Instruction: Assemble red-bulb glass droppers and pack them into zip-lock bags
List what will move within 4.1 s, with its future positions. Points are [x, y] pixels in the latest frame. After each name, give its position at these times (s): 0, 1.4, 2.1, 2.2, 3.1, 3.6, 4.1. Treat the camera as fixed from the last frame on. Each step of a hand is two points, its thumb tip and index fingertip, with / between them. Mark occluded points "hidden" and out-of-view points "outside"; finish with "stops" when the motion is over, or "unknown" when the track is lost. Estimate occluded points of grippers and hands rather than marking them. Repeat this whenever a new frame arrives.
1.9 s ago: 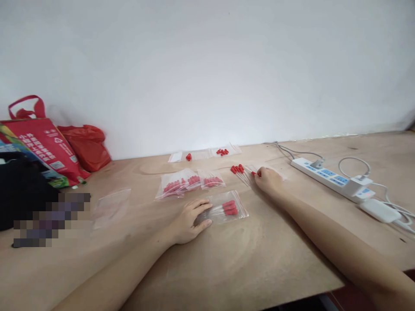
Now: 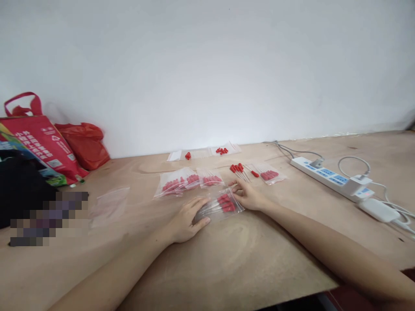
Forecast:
clear zip-lock bag of droppers: [222, 205] [223, 204] [224, 205] [223, 205] [223, 205] [232, 171] [212, 175]
clear zip-lock bag: [110, 205] [110, 205] [110, 205] [110, 205] [110, 205] [107, 207] [127, 223]
red-bulb glass dropper: [251, 170] [252, 188] [235, 199] [229, 202] hidden hidden hidden
left hand: [208, 219]/[213, 200] [207, 220]/[217, 207] [208, 220]/[215, 204] [208, 219]/[215, 204] [207, 219]/[213, 201] [148, 195]/[143, 187] [128, 250]/[136, 227]
right hand: [230, 196]/[229, 188] [258, 180]/[262, 185] [241, 199]/[243, 197] [235, 202]/[235, 201] [228, 195]/[236, 196] [243, 165]/[242, 168] [224, 179]/[229, 185]

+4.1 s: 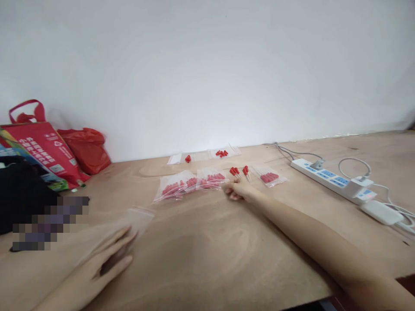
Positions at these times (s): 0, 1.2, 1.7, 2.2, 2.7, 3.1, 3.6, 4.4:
clear zip-lock bag: [126, 228] [219, 210] [221, 213] [223, 211] stops
red-bulb glass dropper: [248, 175] [248, 175] [248, 175] [249, 175] [248, 174] [249, 186] [235, 197] [221, 210]
left hand: [128, 255]/[136, 232] [219, 235]/[230, 221] [215, 234]/[226, 216] [214, 234]/[225, 222] stops
right hand: [224, 182]/[229, 188] [243, 211]/[240, 212] [247, 243]/[229, 226] [248, 173]/[248, 173] [243, 170]/[245, 169] [250, 180]/[253, 181] [238, 197]/[240, 195] [240, 186]/[239, 186]

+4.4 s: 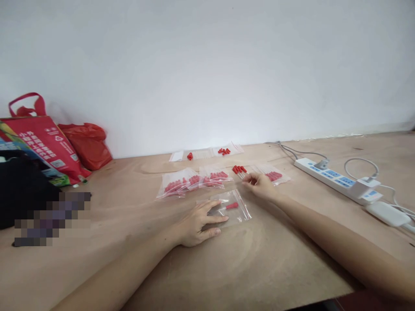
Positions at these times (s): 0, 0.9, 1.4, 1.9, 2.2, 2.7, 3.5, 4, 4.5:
red-bulb glass dropper: [246, 174] [253, 185] [235, 195] [226, 205] hidden hidden hidden hidden hidden
red-bulb glass dropper: [243, 174] [243, 174] [243, 174] [243, 174] [243, 174] [247, 173] [239, 193] [230, 202] hidden
left hand: [217, 233]/[228, 220] [216, 229]/[226, 220] [216, 230]/[226, 217] [216, 229]/[226, 219] [215, 226]/[221, 219] [211, 220]/[223, 218] stops
right hand: [243, 184]/[242, 184] [252, 181]/[258, 172] [239, 191]/[242, 190] [244, 187]/[244, 190] [245, 170]/[247, 169] [246, 170]/[249, 162] [246, 185]/[252, 183] [239, 195]/[239, 200] [240, 172]/[246, 169]

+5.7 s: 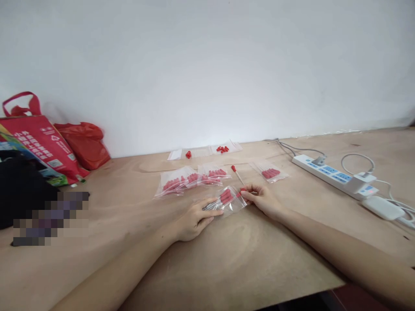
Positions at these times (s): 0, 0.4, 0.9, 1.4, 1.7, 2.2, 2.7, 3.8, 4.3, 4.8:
red-bulb glass dropper: [235, 195] [227, 201] hidden hidden hidden hidden hidden hidden hidden hidden
red-bulb glass dropper: [238, 175] [238, 175] [238, 175] [245, 180] [249, 182] [248, 190] [230, 198] hidden hidden hidden
left hand: [211, 217]/[224, 214] [211, 217]/[225, 216] [211, 218]/[226, 217] [211, 220]/[224, 216] [212, 219]/[223, 214] [212, 218]/[223, 204] [211, 218]/[222, 204] [213, 219]/[225, 210] stops
right hand: [240, 192]/[244, 191] [236, 198]/[242, 201] [239, 194]/[239, 196] unknown

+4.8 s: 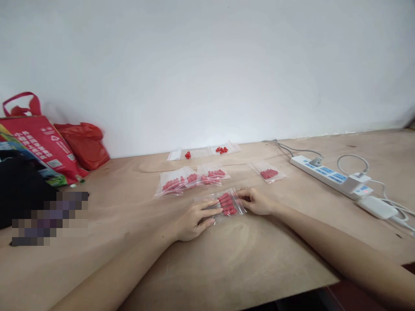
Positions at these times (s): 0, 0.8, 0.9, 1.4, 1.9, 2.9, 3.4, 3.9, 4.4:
clear zip-lock bag: [224, 204] [227, 211] [227, 213] [259, 197] [239, 175] stops
left hand: [213, 220]/[225, 212] [211, 221]/[225, 211] [211, 221]/[224, 211] [217, 220]/[226, 214] [233, 189]/[236, 183] [229, 182]/[230, 182] stops
right hand: [236, 199]/[233, 202] [234, 199]/[237, 200] [235, 201]/[241, 203] [270, 193]/[277, 196] [248, 182]/[251, 176] [251, 180]/[249, 182] [253, 181]/[250, 183] [235, 182]/[234, 182] [240, 182]/[238, 183]

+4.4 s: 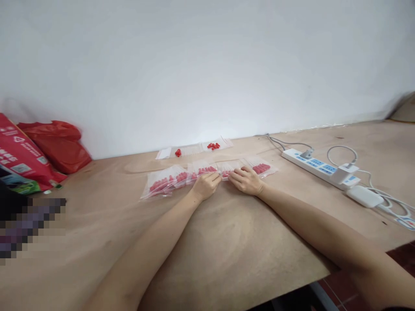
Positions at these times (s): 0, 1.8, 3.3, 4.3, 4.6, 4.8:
clear zip-lock bag of droppers: [204, 170] [191, 171] stops
clear zip-lock bag: [228, 171] [234, 170] [213, 175] stops
pile of filled zip-lock bags: [167, 181] [155, 181] stops
clear zip-lock bag of droppers: [260, 168] [244, 168] [237, 169] stops
left hand: [220, 179]/[222, 181] [198, 179]/[200, 174] [202, 186]/[205, 186] stops
right hand: [232, 179]/[230, 180] [242, 170]/[241, 169] [229, 181]/[226, 182] [212, 187]/[211, 186] stops

